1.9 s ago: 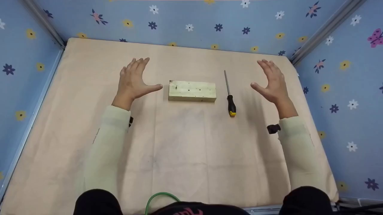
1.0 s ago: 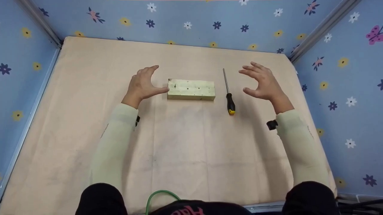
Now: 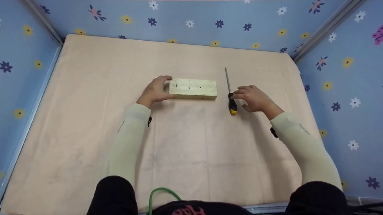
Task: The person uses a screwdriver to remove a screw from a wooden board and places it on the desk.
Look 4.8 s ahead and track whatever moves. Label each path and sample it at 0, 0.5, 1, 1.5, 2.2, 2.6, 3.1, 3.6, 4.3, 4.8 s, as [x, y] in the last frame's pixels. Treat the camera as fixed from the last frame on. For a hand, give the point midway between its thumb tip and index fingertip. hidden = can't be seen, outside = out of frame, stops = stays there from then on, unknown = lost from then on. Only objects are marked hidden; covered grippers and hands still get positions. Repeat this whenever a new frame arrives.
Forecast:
black and yellow screwdriver: [231, 96] [231, 96] [230, 95] [229, 91] [230, 64] [221, 55] [195, 60] [187, 64] stops
right hand: [232, 99] [229, 103] [225, 106] [223, 102] [225, 62] [218, 48] [197, 45] [187, 49] [184, 50] [183, 49]

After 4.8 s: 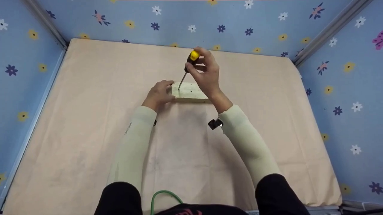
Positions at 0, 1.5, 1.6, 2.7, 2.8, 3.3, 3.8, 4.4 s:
right hand: [186, 54] [179, 48] [180, 50] [183, 49] stops

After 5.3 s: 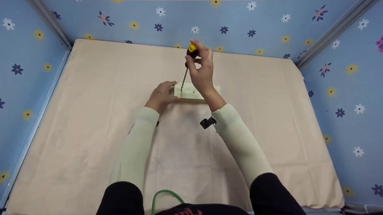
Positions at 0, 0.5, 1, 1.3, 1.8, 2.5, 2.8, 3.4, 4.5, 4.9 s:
right hand: [185, 46] [186, 48] [187, 48] [188, 48] [187, 48] [189, 49] stops

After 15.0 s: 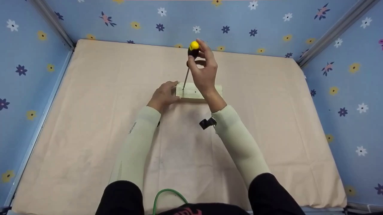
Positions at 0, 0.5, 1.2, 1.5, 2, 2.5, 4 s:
black and yellow screwdriver: [190, 63] [193, 62] [215, 67] [227, 72] [235, 85] [240, 95] [242, 102]
right hand: [189, 46] [194, 42] [214, 43] [224, 49] [228, 63] [233, 75] [235, 83]

